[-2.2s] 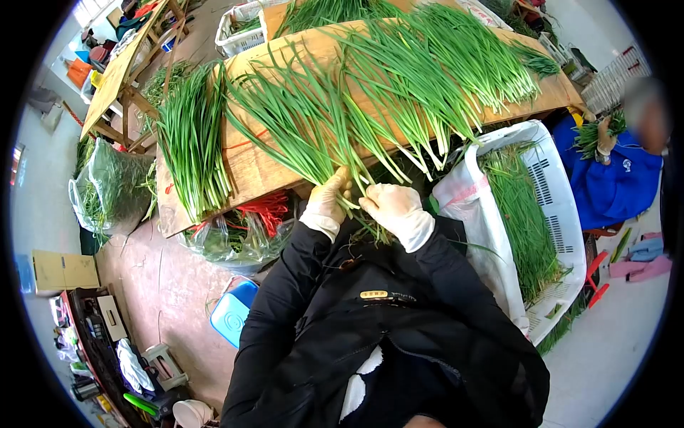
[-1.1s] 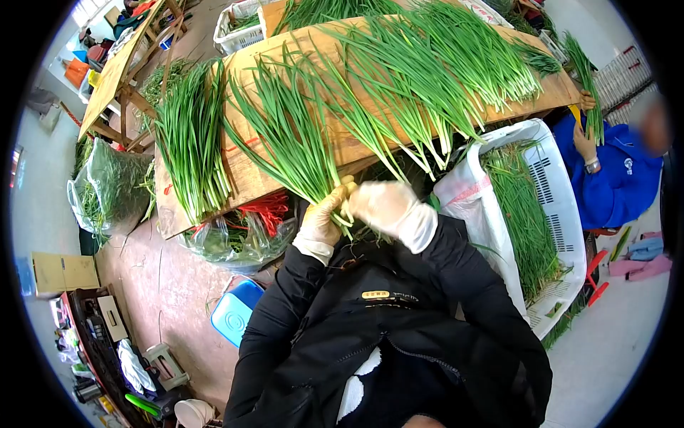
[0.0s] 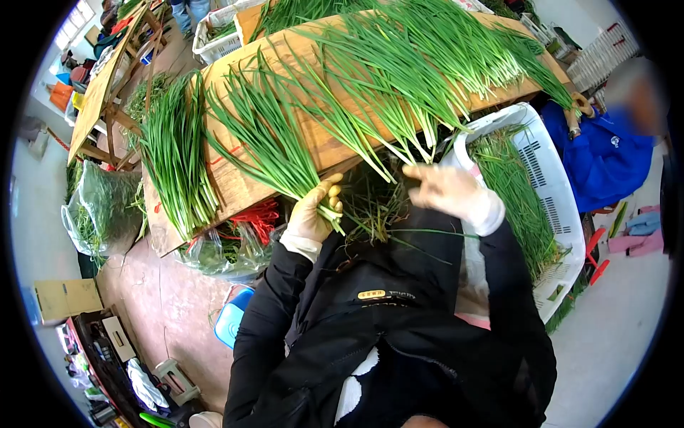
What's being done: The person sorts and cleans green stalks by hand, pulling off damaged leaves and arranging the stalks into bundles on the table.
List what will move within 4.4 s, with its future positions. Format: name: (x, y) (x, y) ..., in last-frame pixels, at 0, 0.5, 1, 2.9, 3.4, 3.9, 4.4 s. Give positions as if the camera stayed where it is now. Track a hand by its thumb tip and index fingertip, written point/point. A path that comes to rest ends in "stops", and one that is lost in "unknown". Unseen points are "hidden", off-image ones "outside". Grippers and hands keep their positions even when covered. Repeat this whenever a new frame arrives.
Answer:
bunch of green stalks: (274, 144) (293, 141) (246, 92) (317, 114) stops
bunch of green stalks: hidden hidden hidden hidden (325, 135) (367, 134) (381, 129)
left hand: (320, 188)/(339, 177) (335, 177)/(343, 169) (284, 139)/(291, 131) (285, 156)/(231, 136) (362, 155)/(374, 153) (395, 177)/(398, 169) (406, 167)/(408, 166)
right hand: (414, 195)/(410, 173) (352, 182)/(356, 185) (456, 261)/(460, 256) (434, 103)/(428, 111) (397, 230)/(405, 230) (428, 169)/(437, 170) (425, 169)/(419, 174)

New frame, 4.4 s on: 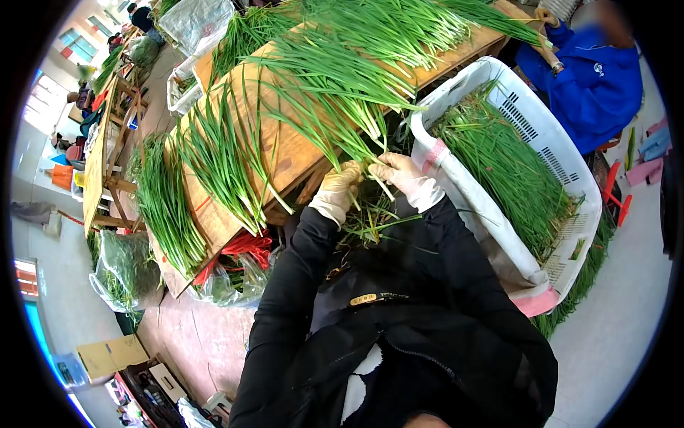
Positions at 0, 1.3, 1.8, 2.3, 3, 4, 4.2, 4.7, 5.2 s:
bunch of green stalks: (321, 139) (297, 140) (317, 145) (310, 140) (222, 145) hidden hidden hidden hidden
bunch of green stalks: hidden hidden hidden hidden hidden (318, 138) (330, 130) (336, 127) (315, 167)
left hand: (356, 167)/(358, 165) (327, 149)/(332, 151) (338, 174)/(349, 159) (325, 165)/(337, 159) (240, 165)/(220, 156) (322, 167)/(337, 158) (313, 181)/(335, 170) (355, 237)/(353, 221) (315, 175)/(326, 171)
right hand: (374, 164)/(373, 169) (406, 186)/(391, 184) (367, 192)/(363, 201) (432, 201)/(440, 197) (396, 116)/(398, 75) (345, 183)/(341, 171) (363, 175)/(357, 179) (369, 170)/(355, 171) (343, 225)/(343, 205)

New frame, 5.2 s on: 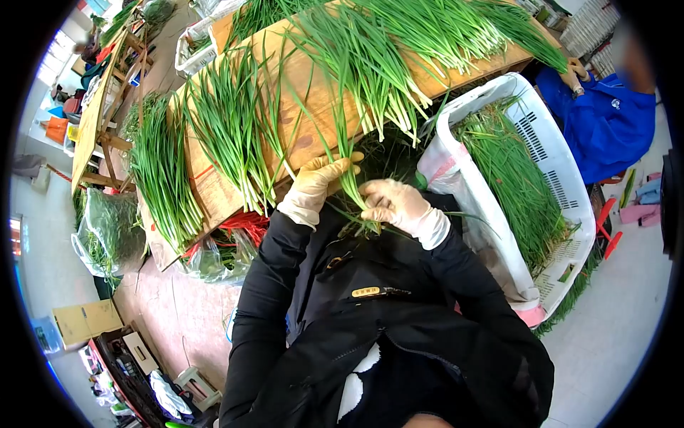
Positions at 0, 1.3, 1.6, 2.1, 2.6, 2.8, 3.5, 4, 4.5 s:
bunch of green stalks: (343, 150) (250, 118) hidden hidden hidden hidden hidden hidden hidden
bunch of green stalks: hidden (348, 56) (339, 74) (298, 132) (266, 125) (283, 125) (315, 140) (259, 125) (271, 134)
long green leaf: hidden hidden hidden hidden (325, 261) (348, 244) stops
left hand: (343, 159)/(354, 157) (275, 141)/(225, 110) (261, 142)/(246, 111) (321, 146)/(335, 138) (289, 130)/(298, 120) (312, 139)/(318, 134) (346, 184)/(344, 170) (283, 146)/(292, 136) (303, 143)/(317, 136)
right hand: (363, 216)/(364, 195) (367, 92)/(369, 101) (373, 124)/(368, 132) (340, 182)/(349, 179) (402, 261)/(401, 248) (377, 193)/(371, 178) (374, 112)/(368, 114) (347, 120)/(360, 119) (359, 185)/(348, 201)

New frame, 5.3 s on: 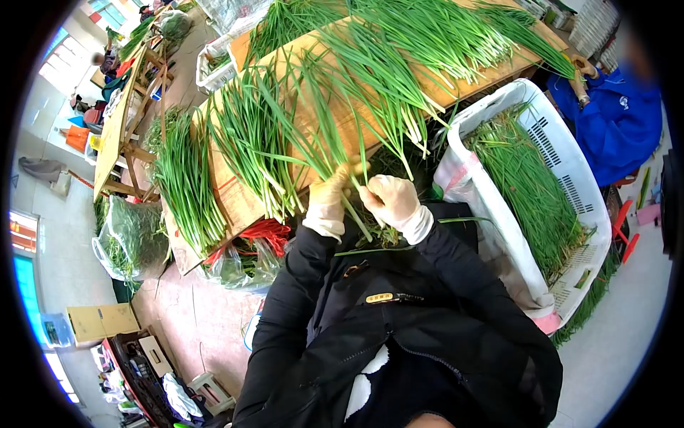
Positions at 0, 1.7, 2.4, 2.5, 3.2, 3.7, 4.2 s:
bunch of green stalks: (318, 144) (269, 119) hidden hidden hidden hidden hidden
bunch of green stalks: hidden hidden (374, 115) (366, 137) (307, 118) (313, 132) (317, 135)
left hand: (344, 163)/(353, 161) (299, 160)/(258, 132) (364, 152)/(369, 148) (359, 155)/(363, 156) (344, 155)/(354, 150) (333, 149)/(342, 145) (339, 152)/(348, 146)
right hand: (362, 190)/(378, 197) (432, 195)/(441, 200) (391, 175)/(395, 172) (380, 201)/(387, 194) (442, 142)/(446, 149) (428, 87)/(425, 93) (409, 120)/(411, 125)

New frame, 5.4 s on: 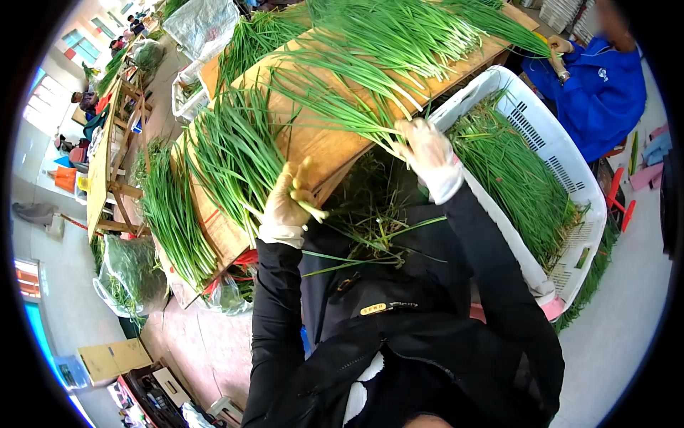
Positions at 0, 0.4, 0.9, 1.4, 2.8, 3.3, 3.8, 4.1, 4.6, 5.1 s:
bunch of green stalks: (262, 166) (246, 170) (317, 149) (277, 152) (276, 161) (276, 161) hidden hidden hidden hidden
left hand: (284, 168)/(298, 160) (276, 166)/(293, 158) (340, 180)/(345, 170) (305, 167)/(310, 167) (388, 209)/(388, 195) (368, 192)/(365, 181) (378, 142)/(382, 133) (352, 176)/(333, 158) (319, 168)/(326, 162) (320, 188)/(325, 180)
right hand: (397, 143)/(404, 136) (394, 134)/(382, 151) (362, 218)/(355, 231) (364, 212)/(373, 213) (310, 31)/(309, 32) (442, 199)/(424, 182) (392, 113)/(393, 119) (404, 122)/(401, 131) (385, 268)/(383, 258) (346, 183)/(353, 187)

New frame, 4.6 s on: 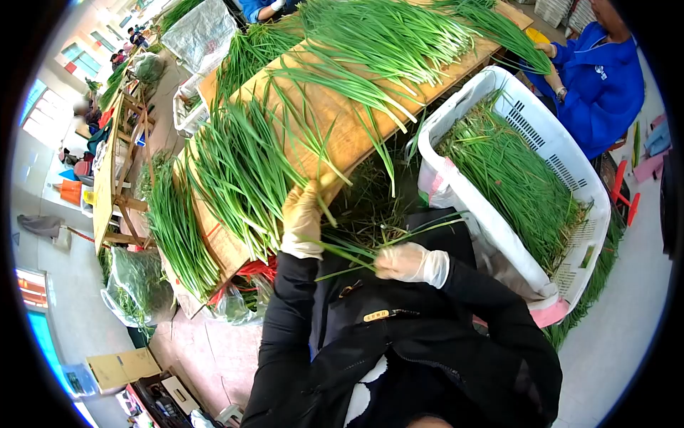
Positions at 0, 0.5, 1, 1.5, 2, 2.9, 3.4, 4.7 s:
bunch of green stalks: (286, 169) (291, 181) (318, 170) (281, 156) (309, 152) (300, 160) (275, 173) (274, 175)
left hand: (311, 182)/(319, 176) (314, 201)/(320, 193) (335, 188)/(352, 179) (302, 171)/(316, 149) (328, 176)/(339, 164) (323, 181)/(329, 175) (305, 187)/(310, 182) (301, 194)/(308, 188)
right hand: (382, 277)/(381, 267) (341, 195)/(348, 198) (393, 180)/(385, 189) (402, 114)/(410, 111) (362, 220)/(358, 200) (371, 214)/(363, 229) (383, 225)/(388, 225) (334, 223)/(331, 217)

